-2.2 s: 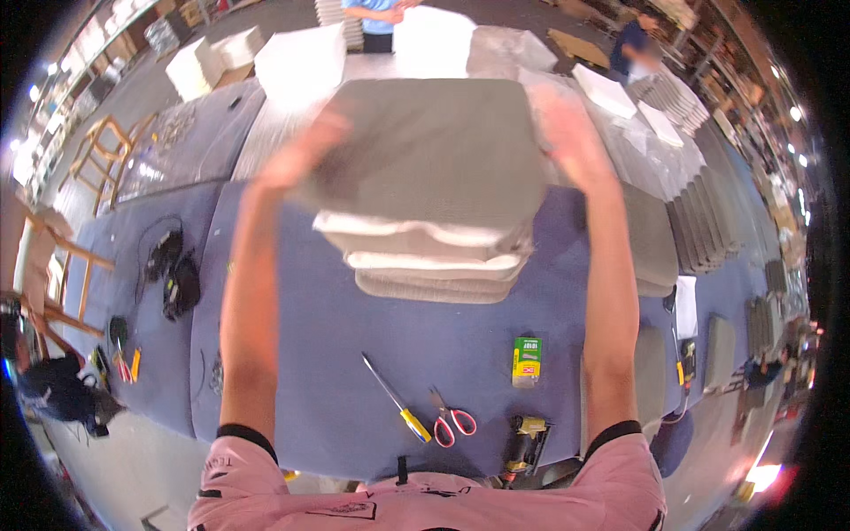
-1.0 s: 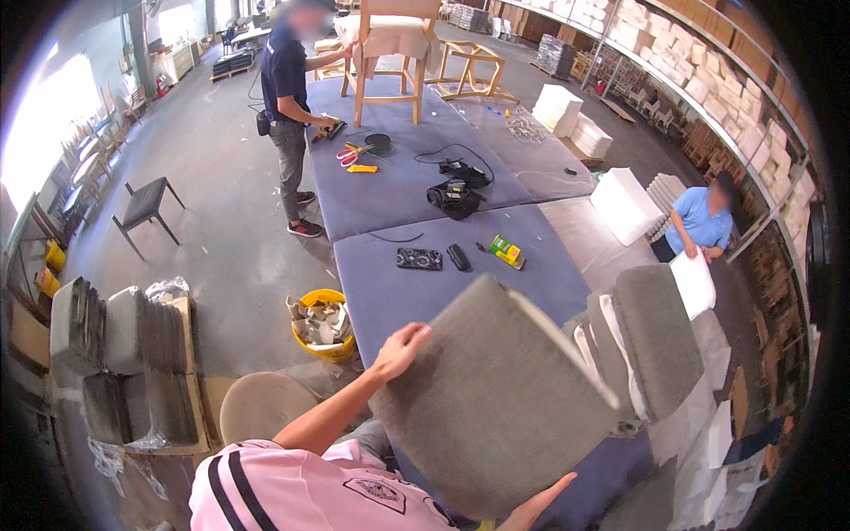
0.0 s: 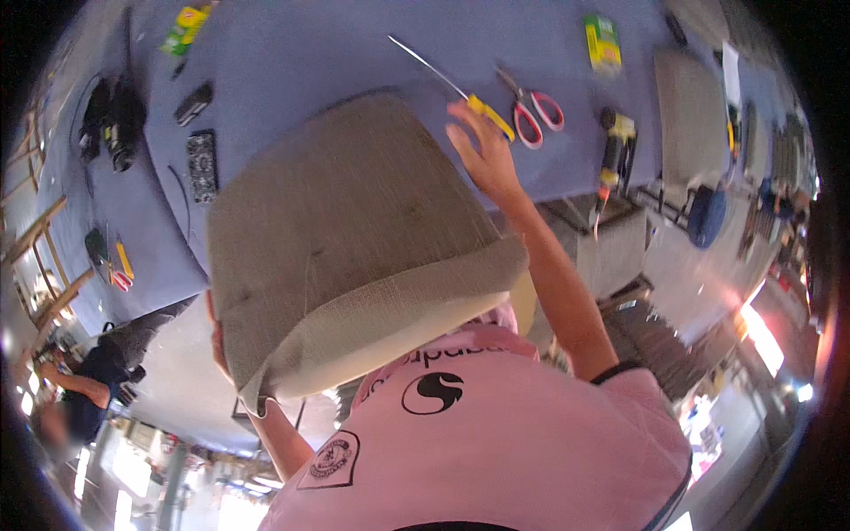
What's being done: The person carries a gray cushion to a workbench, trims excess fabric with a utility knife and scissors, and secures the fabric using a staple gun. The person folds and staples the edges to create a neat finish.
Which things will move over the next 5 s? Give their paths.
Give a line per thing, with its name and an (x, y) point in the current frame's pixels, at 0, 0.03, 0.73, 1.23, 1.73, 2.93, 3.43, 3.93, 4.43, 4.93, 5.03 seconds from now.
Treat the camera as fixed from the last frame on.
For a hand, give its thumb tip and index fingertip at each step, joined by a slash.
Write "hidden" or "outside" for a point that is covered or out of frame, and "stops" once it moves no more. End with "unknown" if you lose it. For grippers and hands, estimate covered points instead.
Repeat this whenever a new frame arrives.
gray fabric-covered cushion: (356, 242) (352, 249) (352, 172) (347, 164) (344, 163) (336, 171) (344, 195) (350, 190) stops
long yellow-handled screwdriver: (454, 89) (454, 89) (479, 108) (476, 143) (476, 143) (455, 123) (451, 117) (367, 269) (373, 270) (376, 273) (379, 266)
left hand: (220, 325)/(218, 293) (217, 324)/(213, 292) (285, 238)/(251, 230) (288, 219)/(248, 216) (302, 211)/(261, 201) (269, 231)/(244, 218) (315, 263)/(301, 247) (320, 263)/(311, 251) stops
right hand: (463, 138)/(455, 123) (461, 131)/(462, 110) (500, 143)/(507, 123) (475, 447)/(466, 442) (455, 456)/(442, 440) (481, 136)/(495, 112) (486, 148)/(492, 125) (431, 274)/(406, 262) (448, 280)/(410, 277) (437, 290)/(409, 283) (433, 291)/(419, 270)

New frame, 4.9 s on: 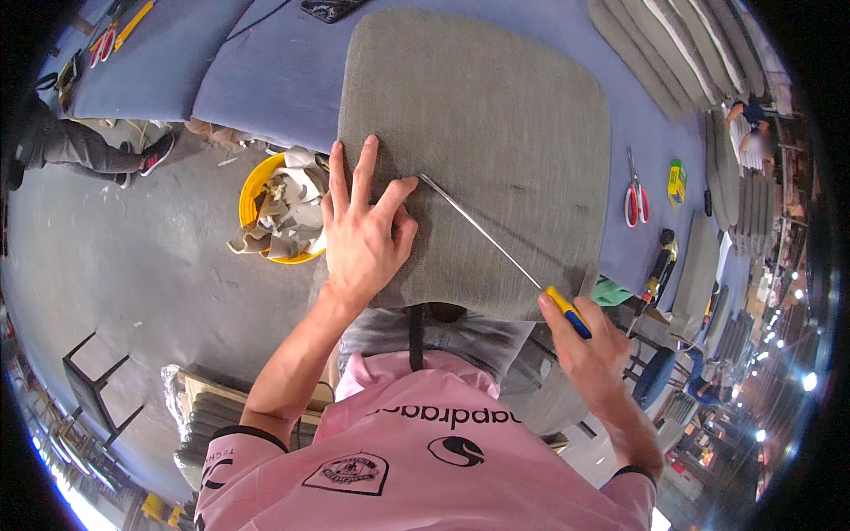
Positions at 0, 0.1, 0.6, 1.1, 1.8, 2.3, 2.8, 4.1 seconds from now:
long yellow-handled screwdriver: (511, 259) (495, 261) (476, 263) (503, 283) (583, 269) (541, 266) (527, 270) (623, 292)
left hand: (390, 214)/(407, 181) (389, 215)/(406, 181) (415, 171)/(414, 134) (313, 179)/(315, 154) (479, 212)/(501, 190) (475, 218)/(501, 191) (494, 193)/(498, 170) (490, 204)/(508, 179)
right hand: (549, 327)/(539, 297) (532, 331)/(523, 297) (502, 306)/(482, 315) (523, 346)/(529, 315) (600, 329)/(610, 293) (555, 333)/(554, 309) (539, 317)/(522, 326) (620, 334)/(633, 316)

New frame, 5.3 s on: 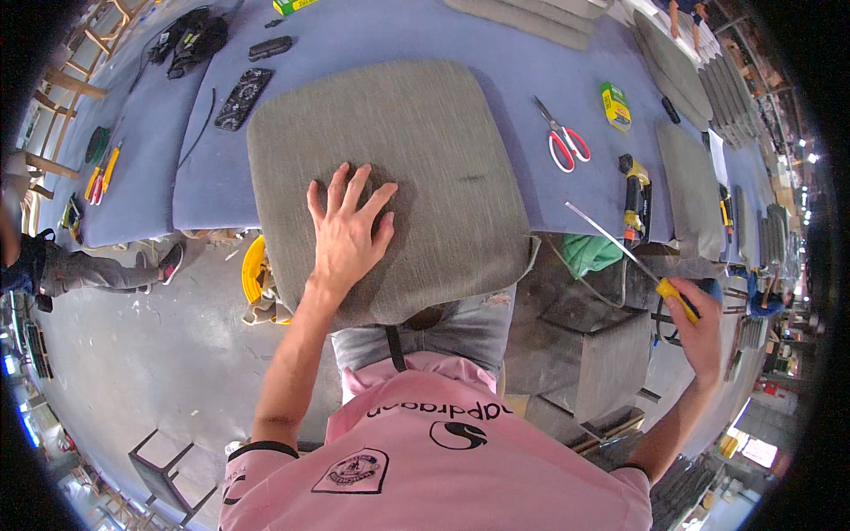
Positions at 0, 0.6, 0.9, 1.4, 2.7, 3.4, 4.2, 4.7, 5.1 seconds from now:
long yellow-handled screwdriver: (635, 259) (578, 222) (567, 227) (565, 206) (538, 237) (529, 248) (593, 143) (596, 162) (596, 162)
left hand: (385, 217)/(391, 186) (389, 200)/(395, 174) (457, 220)/(463, 180) (463, 222)/(467, 183) (460, 222)/(464, 183) (474, 171)/(463, 146) (337, 217)/(322, 190) (432, 204)/(422, 162) (427, 216)/(412, 175)
right hand: (670, 303)/(673, 284) (611, 263)/(617, 238) (601, 261)/(604, 233) (605, 250)/(601, 218) (554, 274)/(564, 271) (540, 257)/(536, 293) (606, 172)/(616, 160) (560, 145)/(568, 134) (566, 165)/(570, 154)

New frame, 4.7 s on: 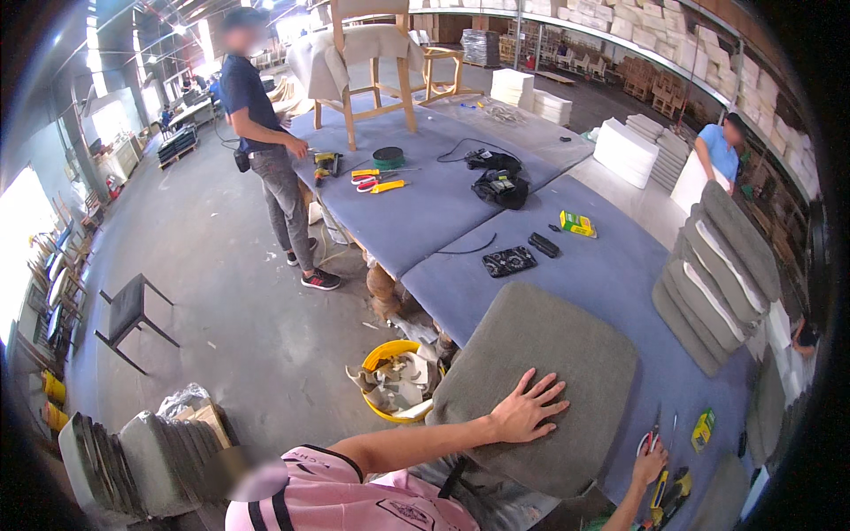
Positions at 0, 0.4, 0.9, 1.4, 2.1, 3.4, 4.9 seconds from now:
red-and-white-handled scissors: (652, 435) (652, 435) (652, 435) (652, 435) (634, 450) (556, 436) (634, 463)
left hand: (552, 427)/(569, 398) (542, 432)/(557, 401) (541, 428)/(555, 395) (534, 417)/(547, 396) (494, 403)/(519, 393) (518, 397)/(523, 395) outside
right hand: (648, 448)/(660, 442) (641, 463)/(650, 456) (642, 464)/(652, 458) (641, 466)/(651, 461) (630, 462)/(638, 456) (553, 450)/(565, 434) (623, 465)/(634, 459)

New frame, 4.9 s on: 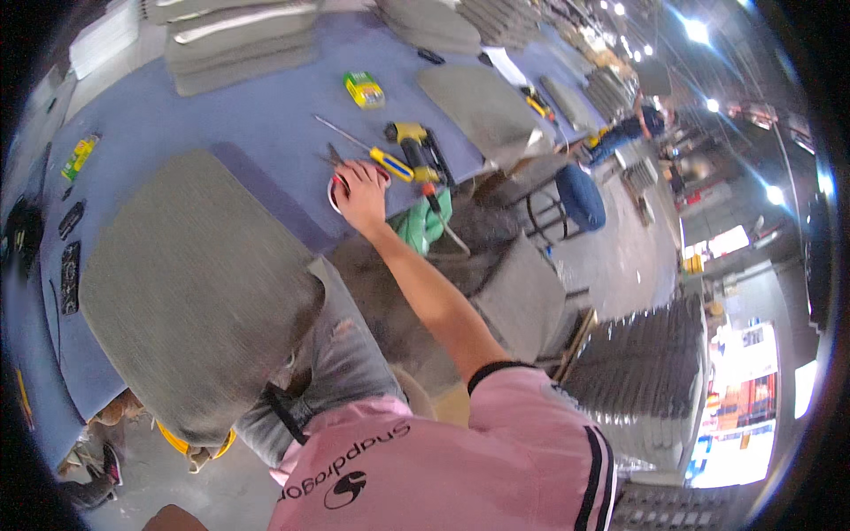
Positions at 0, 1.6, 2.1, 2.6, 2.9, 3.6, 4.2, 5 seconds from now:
gray fabric-covered cushion: (199, 295) (167, 218) (141, 251) (181, 264) (193, 274) (195, 275) (78, 233) (78, 192)
left hand: (314, 495)/(329, 454) (215, 398)/(167, 370) (259, 379)/(233, 363) (102, 365)/(87, 356) (179, 406)/(167, 400) (185, 407)/(205, 415) unknown
right hand: (341, 184)/(342, 169) (215, 178)/(221, 120) (190, 266)/(181, 213) (292, 265)/(288, 256) (336, 258)/(338, 254) (250, 337)/(253, 351) (86, 178)/(96, 211) (97, 191)/(107, 190)

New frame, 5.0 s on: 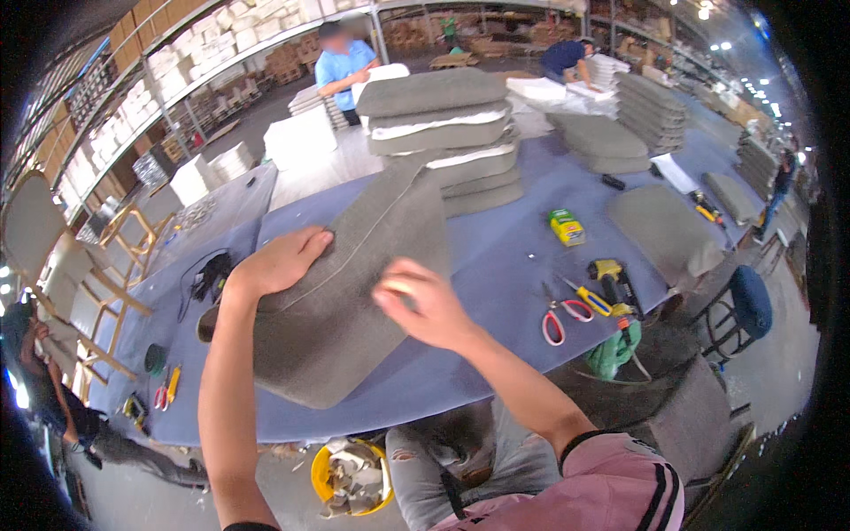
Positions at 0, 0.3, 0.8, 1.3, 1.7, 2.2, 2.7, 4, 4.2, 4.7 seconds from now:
gray fabric-covered cushion: (345, 289) (365, 283) (371, 295) (376, 304) (376, 309) (349, 266) (348, 285) (411, 364) stops
red-and-white-handled scissors: (560, 312) (560, 312) (560, 312) (560, 312) (560, 312) (560, 312) (560, 312) (521, 432) (451, 468) (402, 466)
yellow-and-black pneumatic staple gun: (615, 287) (621, 284) (601, 254) (446, 320) (432, 330) (415, 362) (609, 289) (591, 313) stops
left hand: (327, 236)/(324, 243) (344, 239)/(346, 218) (359, 268)/(353, 234) (374, 289)/(368, 246) (365, 301)/(367, 256) (297, 269)/(299, 218) (337, 246)/(316, 235) (400, 480)/(408, 473) (380, 460)/(376, 449) (394, 460)/(394, 469)
right hand: (377, 300)/(382, 300) (610, 294)/(624, 275) (596, 260)/(595, 246) (419, 339)/(426, 330) (407, 354)/(411, 341) (411, 400)/(420, 331) (602, 298)/(616, 285) (545, 429)/(539, 408) (476, 464)/(482, 440) (435, 463)/(454, 431)

